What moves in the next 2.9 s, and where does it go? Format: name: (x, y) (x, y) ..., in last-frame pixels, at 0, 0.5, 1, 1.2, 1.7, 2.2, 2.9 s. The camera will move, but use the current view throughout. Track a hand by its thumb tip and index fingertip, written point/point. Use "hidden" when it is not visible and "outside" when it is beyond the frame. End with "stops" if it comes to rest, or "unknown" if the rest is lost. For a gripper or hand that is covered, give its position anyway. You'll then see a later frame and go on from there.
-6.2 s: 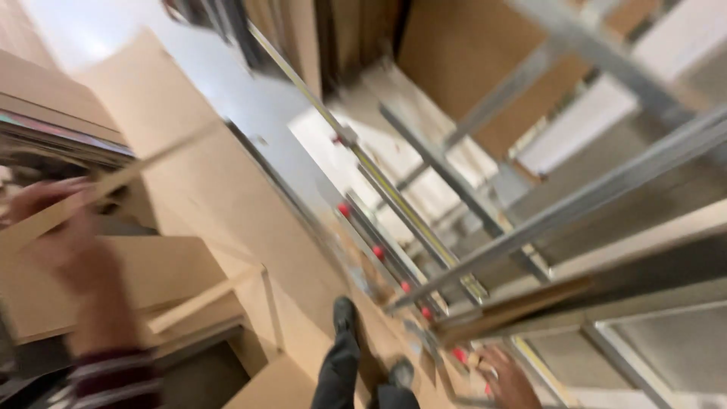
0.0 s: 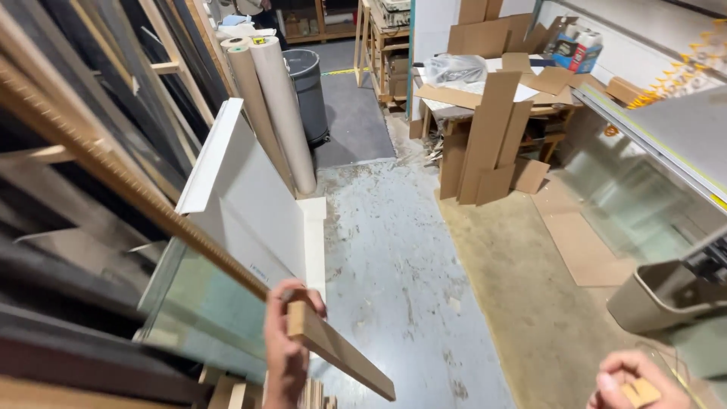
light wooden frame: (335, 347) (334, 151) (336, 37) (343, 37) (354, 42) (350, 17) (349, 3)
light wooden frame: (640, 394) (519, 174) (461, 79) (408, 53) (364, 44) (355, 26) outside
left hand: (307, 333)/(305, 288) (341, 142)/(334, 130) (336, 18)/(335, 21) (336, 15)/(340, 17) (354, 29)/(360, 34) (354, 8)/(357, 14) outside/(355, 7)
right hand: (601, 376)/(600, 378) (523, 156)/(530, 140) (476, 45)/(476, 40) (428, 12)/(428, 9) (368, 15)/(370, 21) outside/(360, 2) outside

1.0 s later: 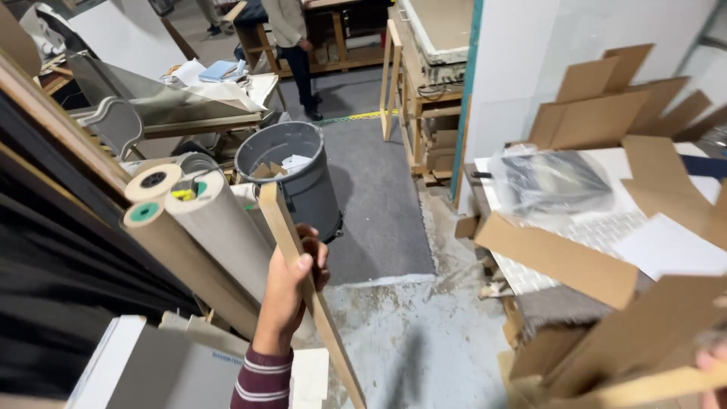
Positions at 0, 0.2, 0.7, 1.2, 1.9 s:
light wooden frame: (312, 295) (344, 226) (376, 149) (372, 91) (373, 58)
light wooden frame: (653, 389) (491, 252) (394, 151) (380, 101) (376, 54)
left hand: (312, 250)/(316, 232) (331, 175)/(341, 170) (377, 125)/(387, 132) (379, 76)/(384, 83) (375, 54)/(381, 63)
right hand: (705, 304)/(696, 275) (543, 164)/(540, 150) (401, 100)/(405, 104) (385, 43)/(390, 57) (391, 20)/(390, 25)

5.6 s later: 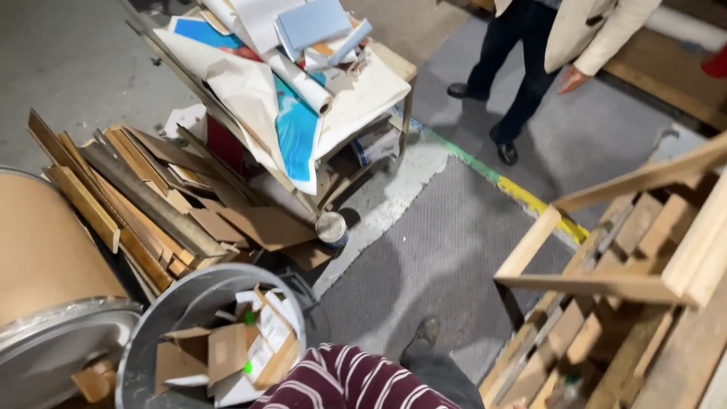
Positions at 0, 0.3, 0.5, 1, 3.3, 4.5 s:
small light blue canvas on wooden stretcher: (312, 25) (312, 25) (312, 25) (312, 25) outside outside
small light blue canvas on wooden stretcher: (338, 52) (338, 52) (338, 52) (338, 52) outside hidden
right hand: (507, 382)/(510, 371) (521, 286)/(520, 275) (501, 189)/(495, 185) (378, 28)/(379, 34) outside outside

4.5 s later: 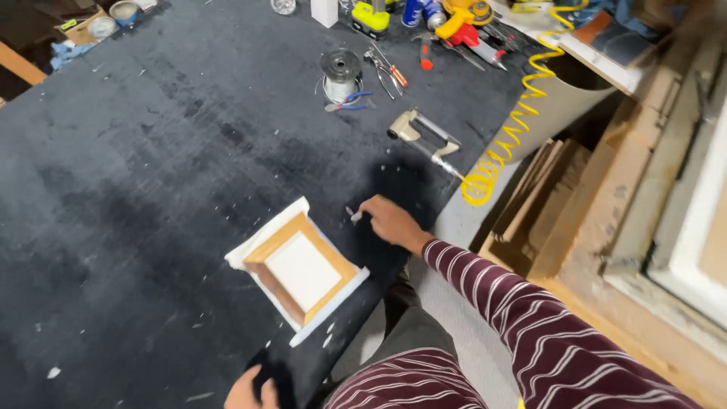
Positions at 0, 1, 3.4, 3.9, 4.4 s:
small light blue canvas on wooden stretcher: (299, 270) (308, 262) hidden hidden (313, 265)
right hand: (375, 219)/(362, 210) (384, 108)/(382, 99) unknown

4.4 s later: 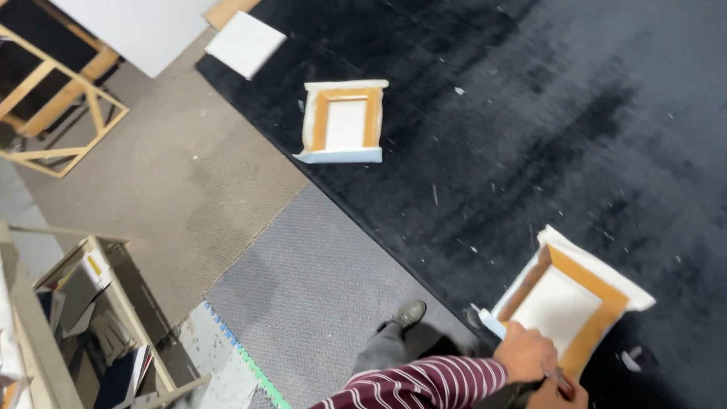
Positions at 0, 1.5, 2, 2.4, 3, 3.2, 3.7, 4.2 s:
small light blue canvas on wooden stretcher: (562, 309) (557, 306) (559, 307) (559, 314) (552, 311) (554, 311) (558, 313) (552, 320)
small razor blade: hidden (550, 375) (538, 374) (533, 380) (524, 375) (512, 368) (486, 354) (486, 359)
left hand: (549, 365)/(548, 369) (547, 373)/(545, 373) (549, 374)/(547, 372) (554, 380)/(554, 379) (545, 371)/(549, 372) (548, 372)/(552, 374) (553, 379)/(555, 369) (501, 360)/(503, 352)
right hand: (553, 365)/(563, 373) (548, 378)/(558, 375) (534, 372)/(542, 376) (530, 379)/(538, 378) (519, 371)/(528, 374) (498, 360)/(506, 361) (485, 350)/(494, 351) (482, 354)/(490, 355)

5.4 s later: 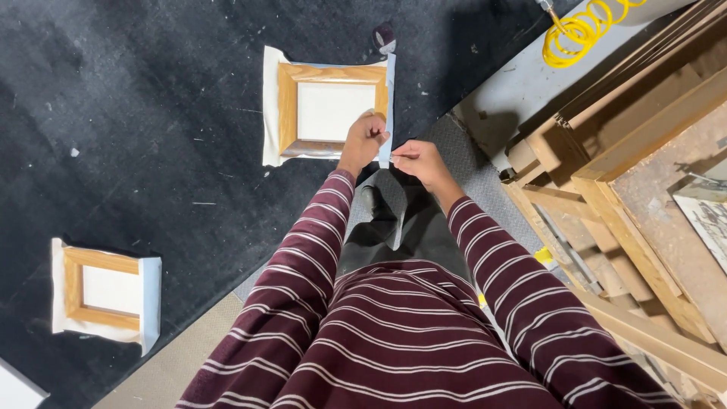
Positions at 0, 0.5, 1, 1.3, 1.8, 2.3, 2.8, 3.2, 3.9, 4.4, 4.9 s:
small razor blade: (392, 157) (395, 158) (391, 160) (390, 161) (389, 160) (382, 163) (375, 169) (388, 160) (379, 149) (380, 149) (416, 153)
light blue canvas strip: (387, 114) (402, 128) (391, 113) (389, 109) (386, 112) (383, 108) (376, 107) (384, 105) (381, 97) (373, 95) (332, 107)
left hand: (388, 132)/(382, 136) (401, 135)/(401, 134) (396, 122)/(394, 123) (391, 117)/(390, 121) (387, 116)/(385, 120) (379, 115)/(379, 118) (376, 112)/(375, 115) (379, 112)/(380, 115) (380, 104)/(377, 111) (369, 98)/(368, 103) (334, 122)/(324, 107)
right hand: (392, 160)/(392, 151) (393, 160)/(395, 152) (391, 165)/(395, 158) (389, 165)/(394, 161) (386, 164)/(392, 163) (381, 165)/(386, 167) (377, 173)/(381, 174) (388, 166)/(392, 167) (385, 156)/(386, 157) (384, 153)/(385, 156) (416, 156)/(416, 147)

